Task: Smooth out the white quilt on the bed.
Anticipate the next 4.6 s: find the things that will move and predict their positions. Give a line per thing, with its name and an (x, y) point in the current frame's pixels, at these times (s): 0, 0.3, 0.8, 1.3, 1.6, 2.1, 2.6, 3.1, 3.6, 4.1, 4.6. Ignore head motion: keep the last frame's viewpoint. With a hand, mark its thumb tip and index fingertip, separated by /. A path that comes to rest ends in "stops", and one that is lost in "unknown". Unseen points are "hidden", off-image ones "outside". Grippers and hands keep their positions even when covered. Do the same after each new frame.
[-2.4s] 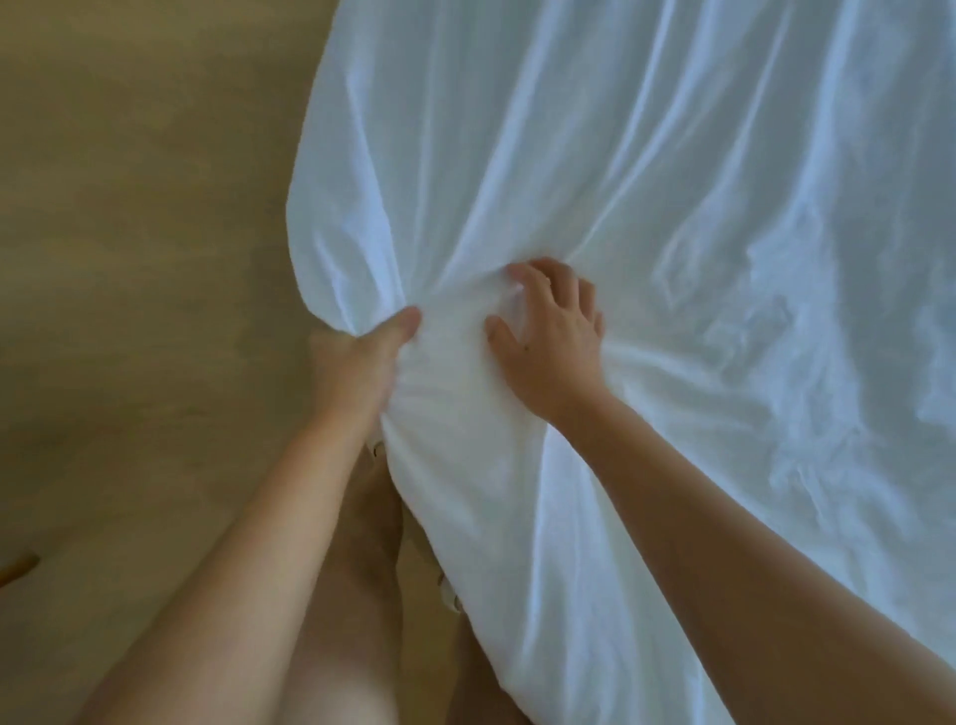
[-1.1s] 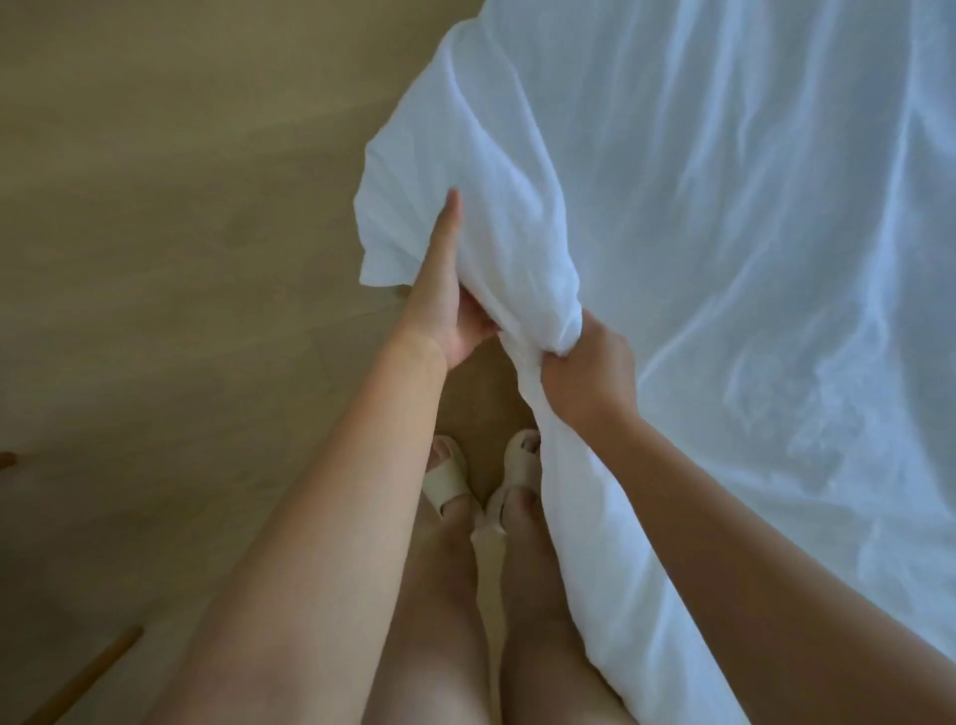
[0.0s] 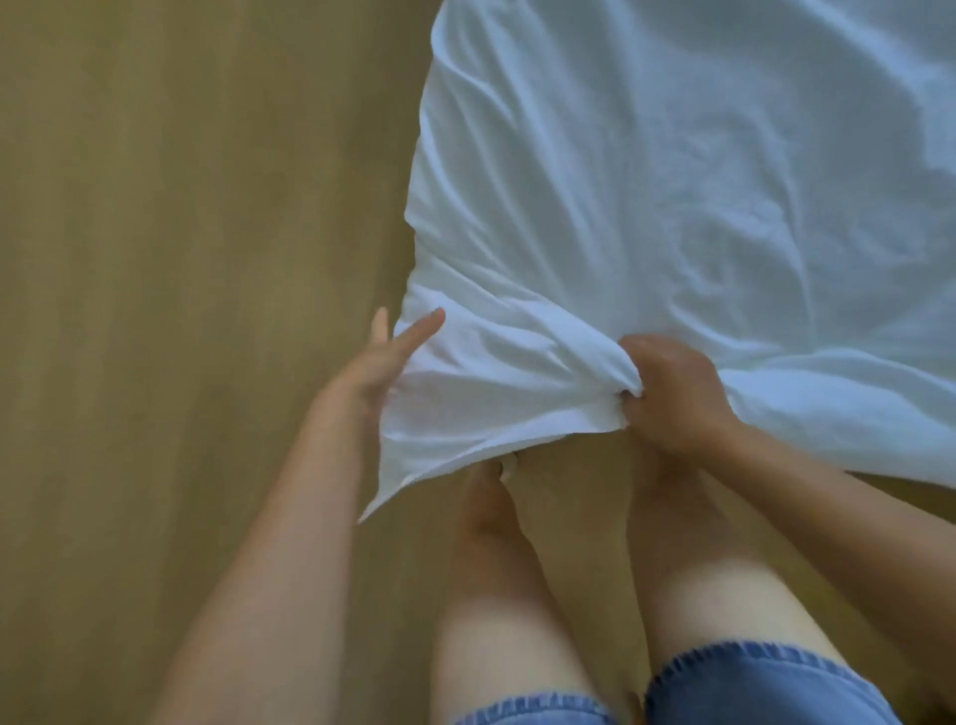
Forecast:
white quilt: (687, 209) (737, 222) (681, 229) (636, 261) (677, 244) (716, 234) outside outside outside outside (827, 53)
left hand: (449, 314)/(376, 313) (506, 324)/(495, 331) (407, 346)/(389, 343) (434, 357)/(443, 352) (433, 334)/(405, 321) (493, 371)/(478, 298) (827, 332)/(825, 267) outside outside (812, 195)/(785, 160) (653, 147)/(691, 136)
right hand: (627, 389)/(625, 383) (630, 404)/(618, 375) (493, 407)/(518, 364) (622, 380)/(575, 373) (705, 367)/(656, 364) (590, 436)/(591, 440) (942, 356)/(912, 385) outside outside (866, 264)/(924, 236) (801, 192)/(824, 183)

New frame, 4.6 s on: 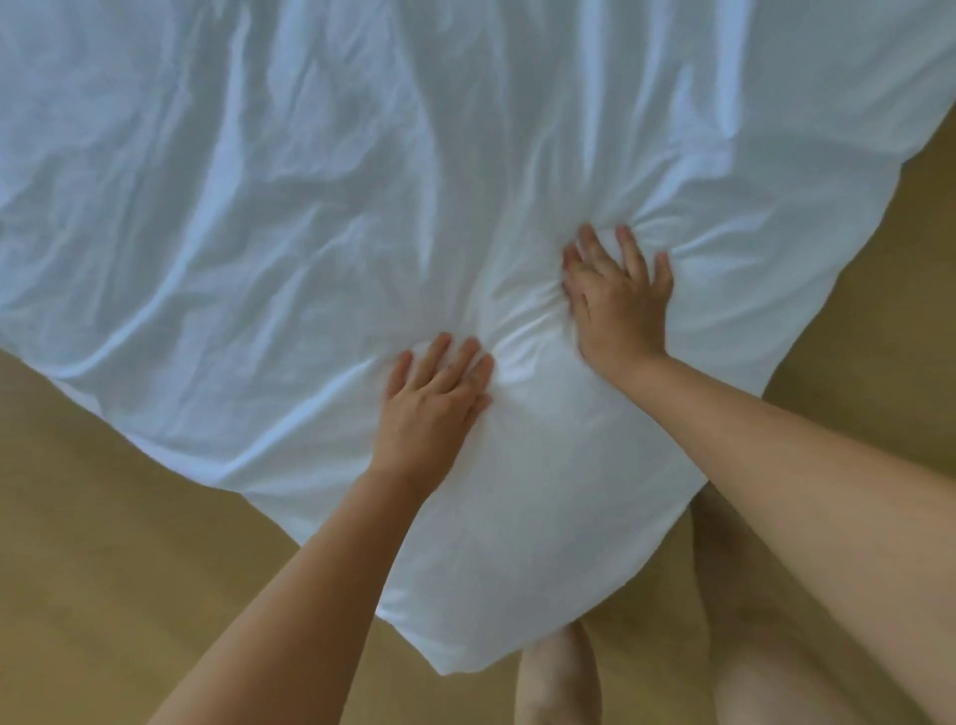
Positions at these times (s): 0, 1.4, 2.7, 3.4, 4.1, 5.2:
white quilt: (448, 239) (336, 287) outside outside outside outside
left hand: (474, 407)/(477, 369) (234, 517)/(227, 565) outside/(13, 314) outside outside outside
right hand: (567, 276)/(563, 243) (304, 492)/(271, 408) outside outside outside outside

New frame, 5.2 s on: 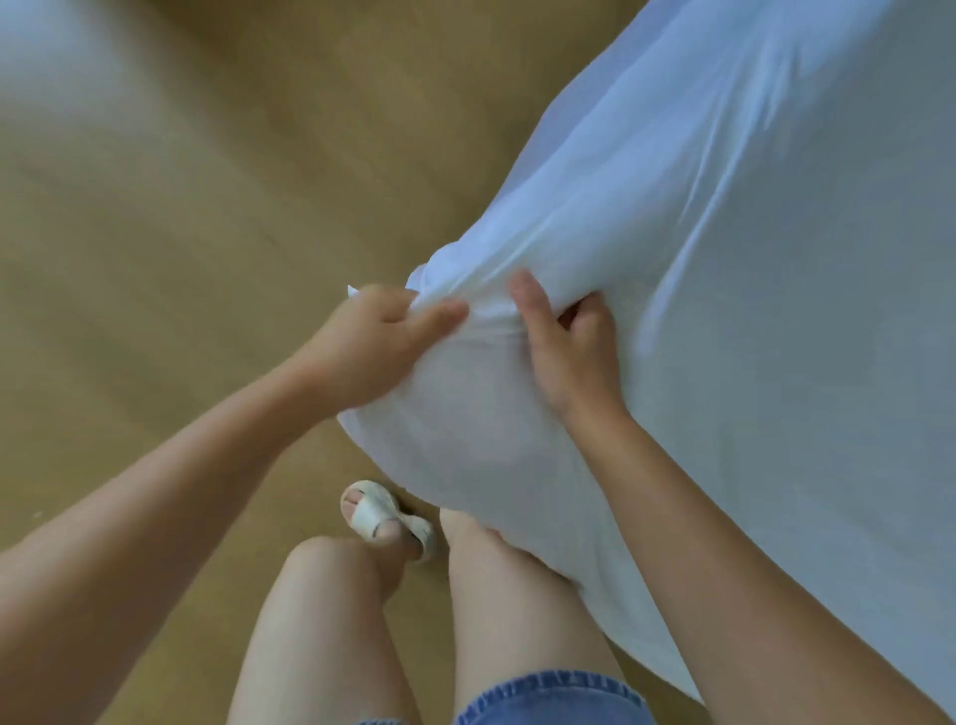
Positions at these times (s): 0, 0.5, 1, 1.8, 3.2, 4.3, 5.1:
white quilt: (732, 329) (706, 282) (750, 241) outside outside outside outside
left hand: (463, 313)/(416, 366) (417, 287)/(388, 289) (548, 160)/(547, 161) outside outside outside outside
right hand: (507, 273)/(534, 304) (454, 277)/(467, 307) (561, 169)/(601, 187) outside outside outside outside

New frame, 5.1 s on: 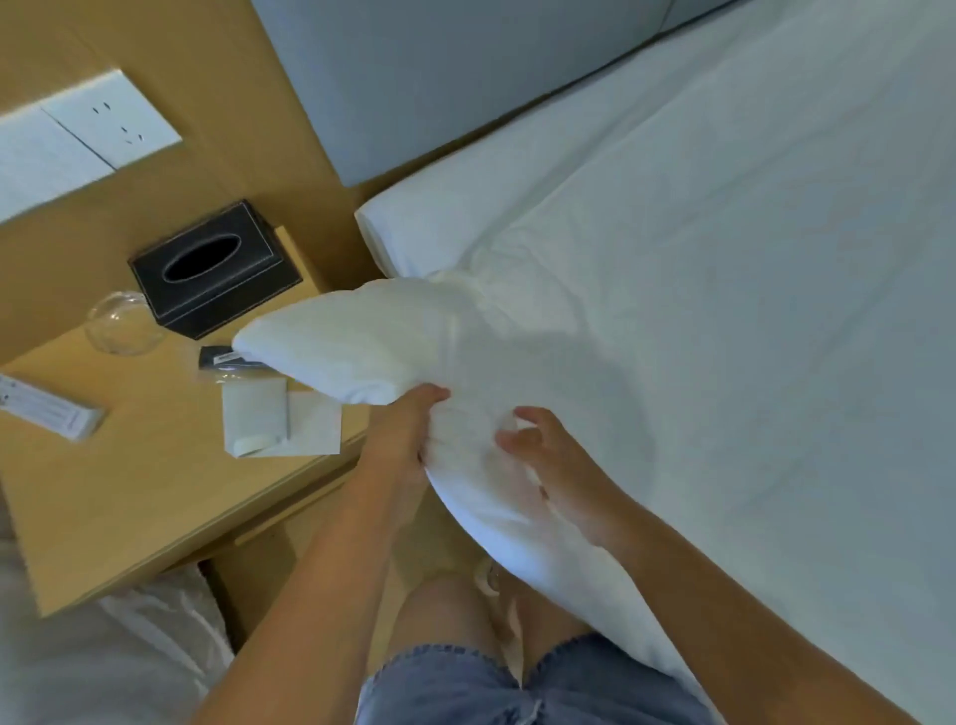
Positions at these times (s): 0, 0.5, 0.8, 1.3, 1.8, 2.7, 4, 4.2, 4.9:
white quilt: (732, 344) (761, 252) (795, 235) (810, 215) (694, 167) (613, 272) (736, 137) (766, 111) (860, 80)
left hand: (449, 393)/(448, 382) (386, 415)/(431, 356) (480, 250)/(476, 284) (482, 330)/(494, 286) (377, 200)/(388, 208) (401, 226)/(374, 205) (611, 139)/(599, 114) (634, 117)/(617, 107) (770, 35)/(781, 13)
right hand: (486, 433)/(502, 410) (500, 312)/(485, 323) (472, 287)/(463, 294) (522, 280)/(522, 283) (504, 146)/(493, 145) (475, 293)/(497, 284) (642, 161)/(669, 134) (650, 151)/(672, 127) (751, 97)/(794, 65)

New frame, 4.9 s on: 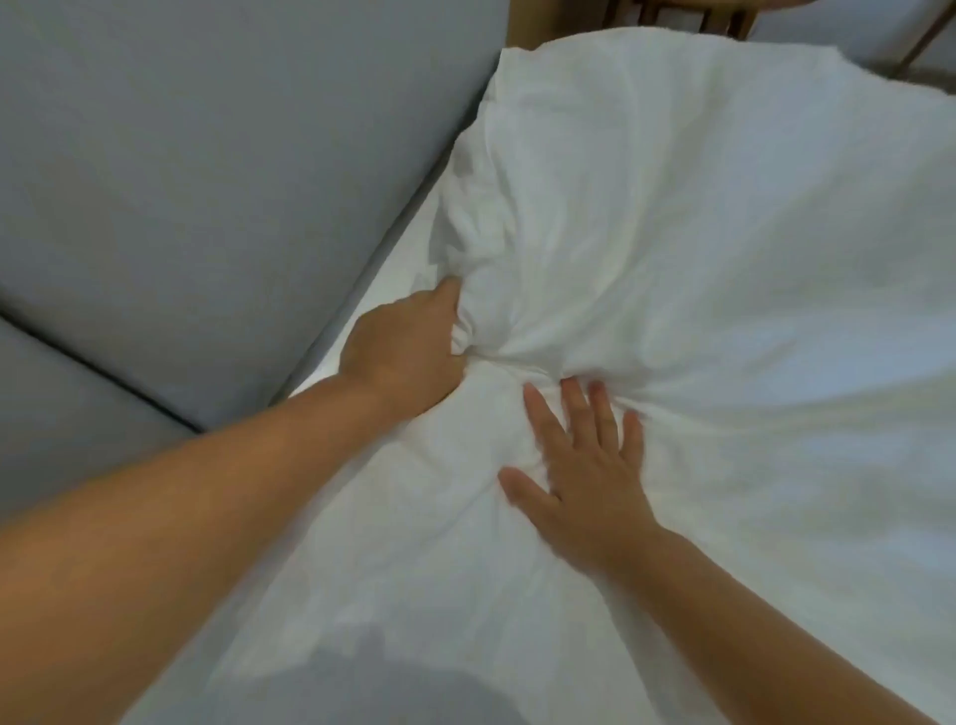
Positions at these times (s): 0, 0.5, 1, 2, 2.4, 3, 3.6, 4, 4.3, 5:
white quilt: (672, 359) (634, 344) (646, 313) (656, 691) outside outside outside outside outside hidden
left hand: (447, 334)/(438, 290) (437, 306)/(363, 264) (495, 261)/(447, 212) outside/(396, 592) outside outside outside unknown
right hand: (499, 465)/(531, 377) (470, 399)/(495, 342) (481, 402)/(515, 358) outside/(680, 693) outside outside outside outside unknown

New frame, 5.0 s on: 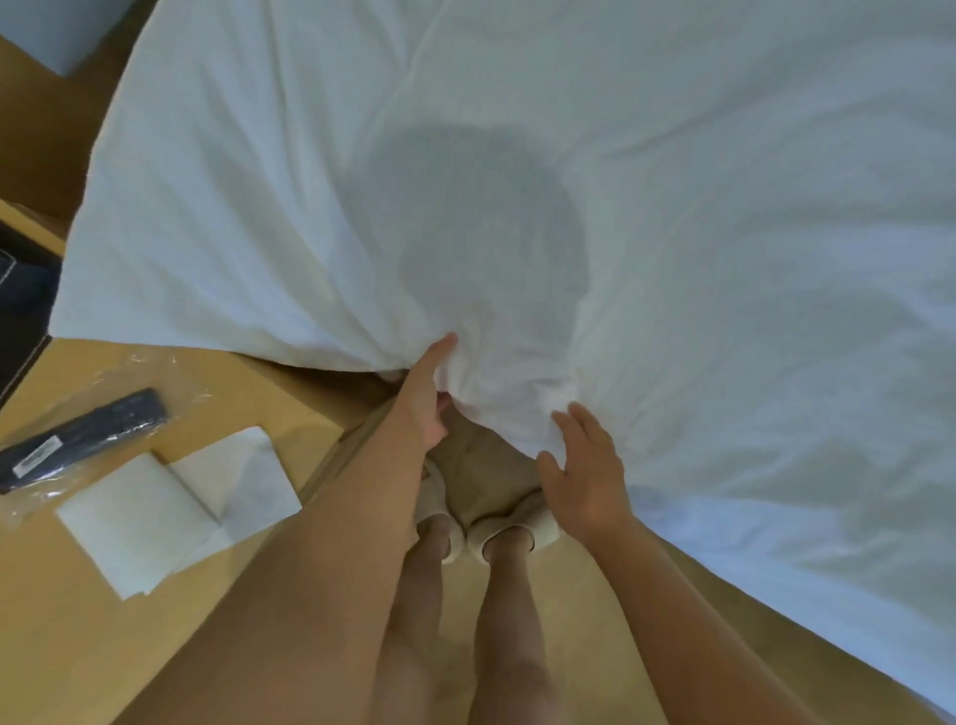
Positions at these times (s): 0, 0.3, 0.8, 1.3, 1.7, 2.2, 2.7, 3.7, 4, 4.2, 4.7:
white quilt: (568, 239) (550, 269) (582, 312) (629, 309) (779, 381) (840, 428) outside outside outside outside outside
left hand: (461, 333)/(465, 343) (456, 376)/(464, 365) (473, 377)/(497, 375) (439, 408)/(489, 405) (625, 492)/(668, 491) (640, 536)/(665, 532) (803, 626)/(787, 606) outside outside outside outside
right hand: (541, 447)/(554, 403) (553, 459)/(563, 427) (584, 443)/(586, 488) (741, 565)/(659, 542) (741, 635)/(713, 583) (859, 656)/(807, 626) outside outside outside outside outside

